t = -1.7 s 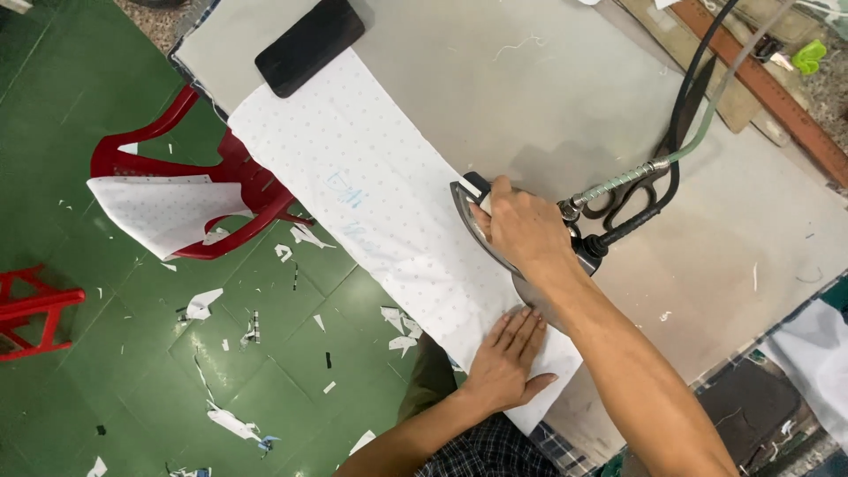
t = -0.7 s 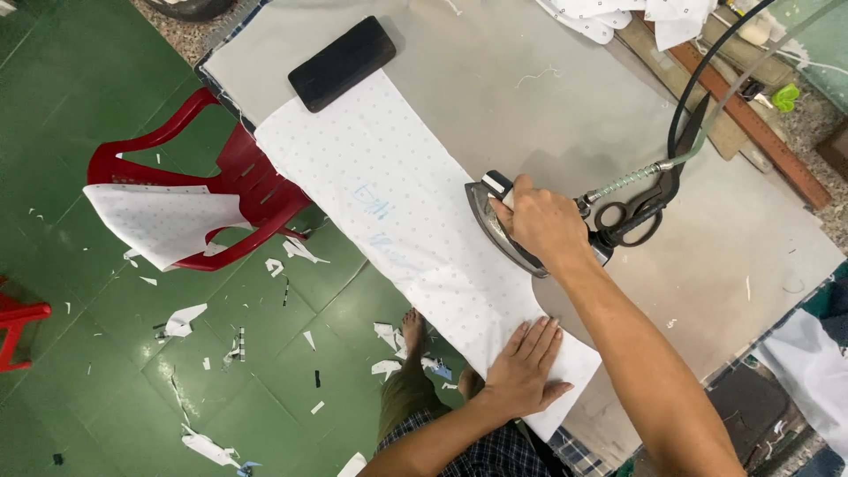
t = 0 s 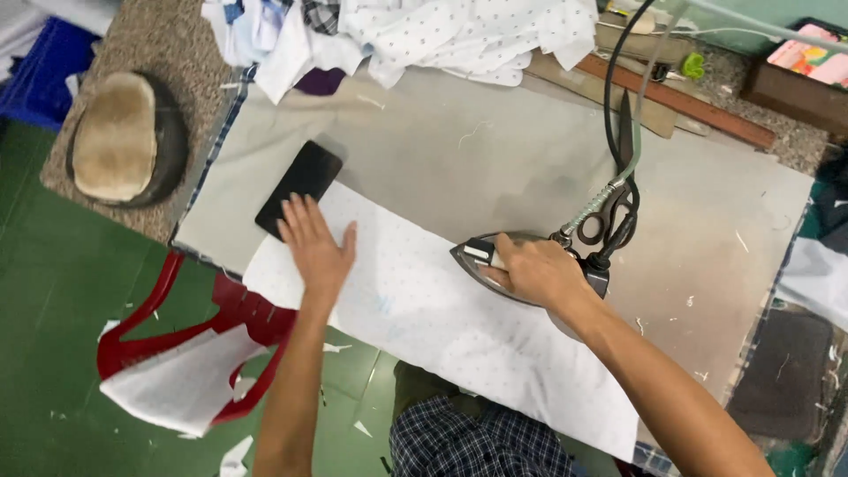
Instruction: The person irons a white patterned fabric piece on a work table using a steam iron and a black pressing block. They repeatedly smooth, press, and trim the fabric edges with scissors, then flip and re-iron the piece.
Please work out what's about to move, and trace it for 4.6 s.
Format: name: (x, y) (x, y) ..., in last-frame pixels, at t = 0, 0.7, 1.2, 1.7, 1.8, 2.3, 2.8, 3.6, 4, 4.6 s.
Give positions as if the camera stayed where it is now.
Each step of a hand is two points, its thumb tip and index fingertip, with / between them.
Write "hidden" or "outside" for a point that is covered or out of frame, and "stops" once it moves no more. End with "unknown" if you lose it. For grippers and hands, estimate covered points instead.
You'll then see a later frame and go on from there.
steam iron: (527, 268) (508, 280) (432, 241) (430, 237) (438, 247) (550, 296) (632, 299) (729, 268) stops
black pressing block: (299, 189) (345, 255) (309, 239) (309, 239) (311, 239) (435, 255) (504, 285) (466, 262) (355, 289) (398, 273)
large tailor's scissors: (621, 186) (621, 186) (621, 186) (621, 186) (621, 186) (621, 186) (621, 186) (623, 179) (616, 220) (573, 389)
left hand: (356, 227)/(313, 199) (366, 272)/(357, 236) (335, 248)/(315, 218) (334, 248)/(316, 218) (336, 251)/(323, 220) (440, 281)/(464, 257) (520, 311)/(535, 283) (481, 284)/(488, 251) (378, 294)/(359, 268) (494, 300)/(492, 266)
right hand: (484, 271)/(506, 256) (472, 306)/(481, 283) (393, 240)/(403, 216) (387, 228)/(410, 223) (399, 233)/(423, 234) (518, 277)/(541, 279) (604, 282)/(629, 280) (598, 229)/(617, 209) (593, 262)/(615, 244) (568, 435)/(566, 422)

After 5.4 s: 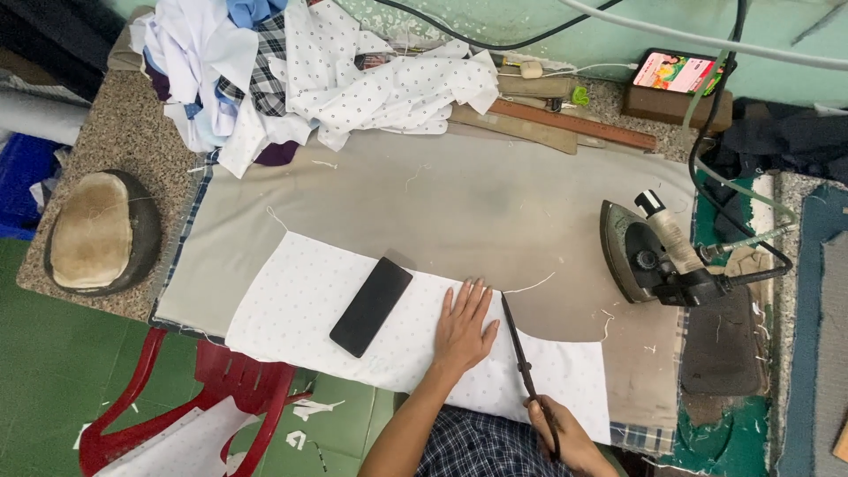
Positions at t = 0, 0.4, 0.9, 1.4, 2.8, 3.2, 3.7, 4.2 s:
black pressing block: (371, 307) (371, 307) (371, 307) (371, 307) (371, 307) (397, 271) (417, 168) (417, 168)
large tailor's scissors: (525, 367) (524, 363) (392, 307) (358, 231) (458, 262) (535, 403) (550, 434) (567, 399)
left hand: (497, 319)/(490, 287) (497, 321)/(489, 287) (307, 294)/(284, 274) (286, 286)/(265, 270) (291, 293)/(267, 274) (404, 300)/(399, 266) (409, 288)/(384, 255) (349, 285)/(313, 266)
right hand: (529, 401)/(519, 411) (527, 395)/(517, 406) (407, 334)/(405, 332) (374, 244)/(405, 248) (461, 306)/(475, 296) (512, 443)/(532, 429) outside/(557, 464) (547, 447)/(566, 433)

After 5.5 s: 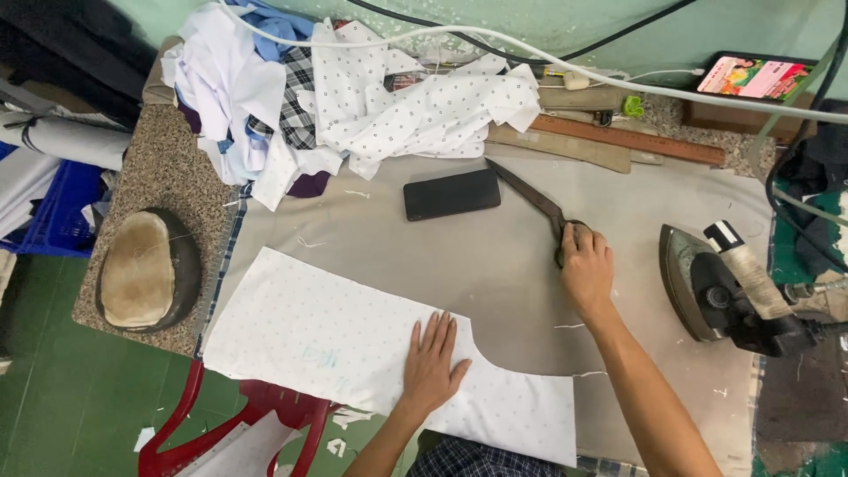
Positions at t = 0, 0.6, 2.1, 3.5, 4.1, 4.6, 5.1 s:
steam iron: (721, 291) (721, 291) (724, 292) (548, 402) (546, 387) stops
black pressing block: (452, 195) (452, 195) (456, 233) (360, 344) stops
left hand: (471, 359)/(454, 320) (438, 338)/(418, 303) (480, 250)/(466, 221) (475, 369)/(471, 331) (469, 365)/(462, 327) (386, 351)/(367, 318) (385, 349)/(365, 318)
right hand: (574, 254)/(567, 226) (604, 421)/(630, 387) (772, 322)/(775, 301) (514, 406)/(534, 383) (512, 387)/(535, 373) stops

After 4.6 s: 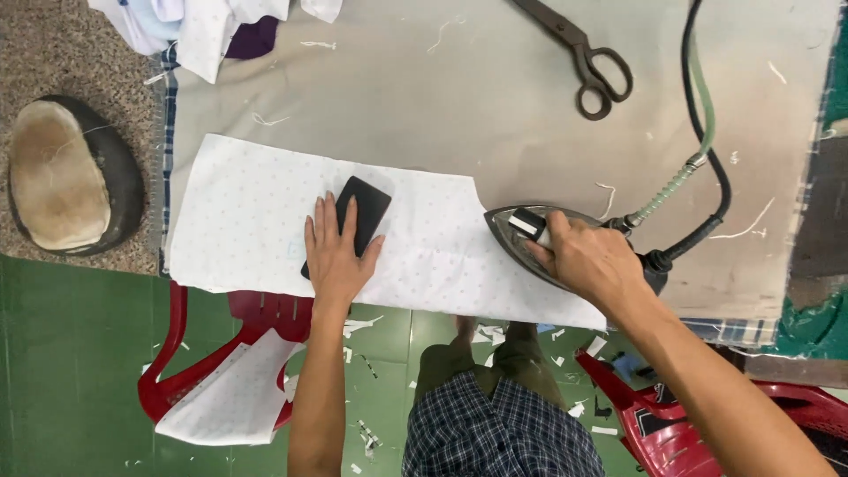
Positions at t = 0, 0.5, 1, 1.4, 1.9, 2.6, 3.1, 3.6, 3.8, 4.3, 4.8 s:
steam iron: (567, 249) (571, 251) (570, 250) (569, 251) (588, 232) (641, 232) (740, 198) (783, 155) stops
black pressing block: (346, 229) (346, 231) (347, 232) (347, 231) (348, 233) (481, 241) (563, 231) (473, 137) (451, 97) (446, 90) (446, 90)
left hand: (382, 235)/(353, 198) (380, 232)/(351, 199) (378, 232)/(344, 199) (377, 230)/(344, 200) (379, 241)/(351, 209) (502, 261)/(509, 222) (576, 257)/(595, 223) (471, 161)/(508, 130) (453, 144)/(478, 105) (545, 244)/(504, 211) (541, 251)/(502, 218)
right hand: (534, 248)/(557, 227) (530, 248)/(555, 228) (532, 246)/(549, 224) (531, 252)/(548, 225) (552, 252)/(573, 233) (606, 249)/(622, 232) (732, 177)/(766, 176) (813, 208)/(838, 163) (768, 207)/(809, 158) (588, 126)/(582, 83) (590, 106)/(585, 69)

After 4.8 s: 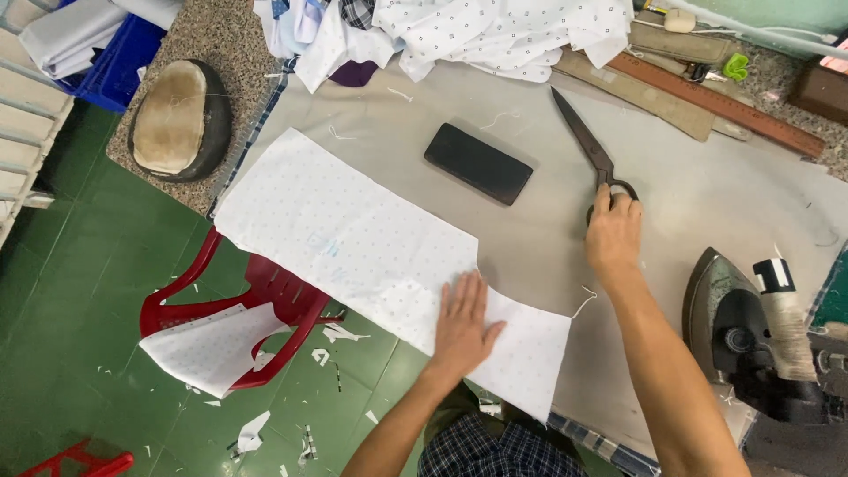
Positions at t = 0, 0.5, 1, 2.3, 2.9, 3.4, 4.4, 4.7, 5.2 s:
steam iron: (747, 331) (747, 331) (742, 328) (459, 252) (505, 272) (687, 343) (728, 335) stops
black pressing block: (478, 164) (478, 164) (479, 162) (348, 197) (364, 208) (529, 323) (463, 164) stops
large tailor's scissors: (600, 162) (593, 180) (597, 181) (597, 181) (597, 181) (597, 181) (592, 185) (602, 252) (536, 416)
white patterned fabric piece: (391, 265) (391, 265) (391, 265) (391, 265) (391, 265) (391, 265) (383, 266) (372, 260) (360, 237)
left hand: (508, 325)/(487, 284) (505, 304)/(487, 267) (481, 189)/(496, 150) (377, 211)/(367, 185) (386, 227)/(385, 196) (524, 344)/(554, 334) (426, 251)/(410, 220) (390, 220)/(373, 195) (397, 226)/(379, 190)
right hand: (602, 221)/(607, 190) (611, 222)/(609, 204) (757, 400)/(800, 358) (421, 242)/(448, 235) (472, 254)/(494, 258) (688, 306)/(717, 325) (611, 241)/(611, 205) (593, 312)/(618, 271) (526, 475)/(532, 450)

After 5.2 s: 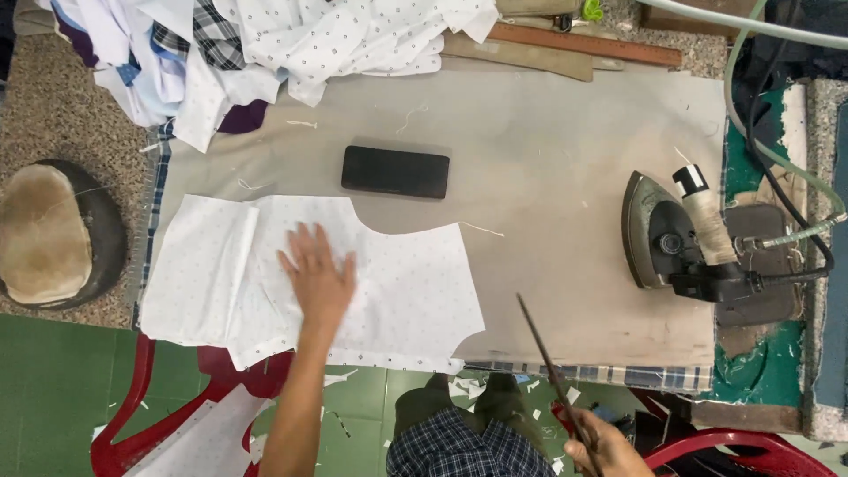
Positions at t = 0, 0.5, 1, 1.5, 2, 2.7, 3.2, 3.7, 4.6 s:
large tailor's scissors: (554, 378) (495, 395) (500, 396) (491, 382) (493, 382) (486, 357) (478, 337) (477, 330) (468, 304)
left hand: (354, 257)/(321, 229) (465, 343)/(455, 310) (474, 329)/(474, 324) (475, 329)/(474, 326) (474, 329)/(474, 326) (473, 332)/(473, 327) stops
right hand: (567, 435)/(559, 408) (522, 447)/(508, 432) (517, 444)/(515, 430) (495, 431)/(492, 430) (498, 431)/(504, 421) (488, 409)/(488, 407) (483, 385)/(481, 384) (484, 379)/(481, 366) (471, 348)/(474, 352)

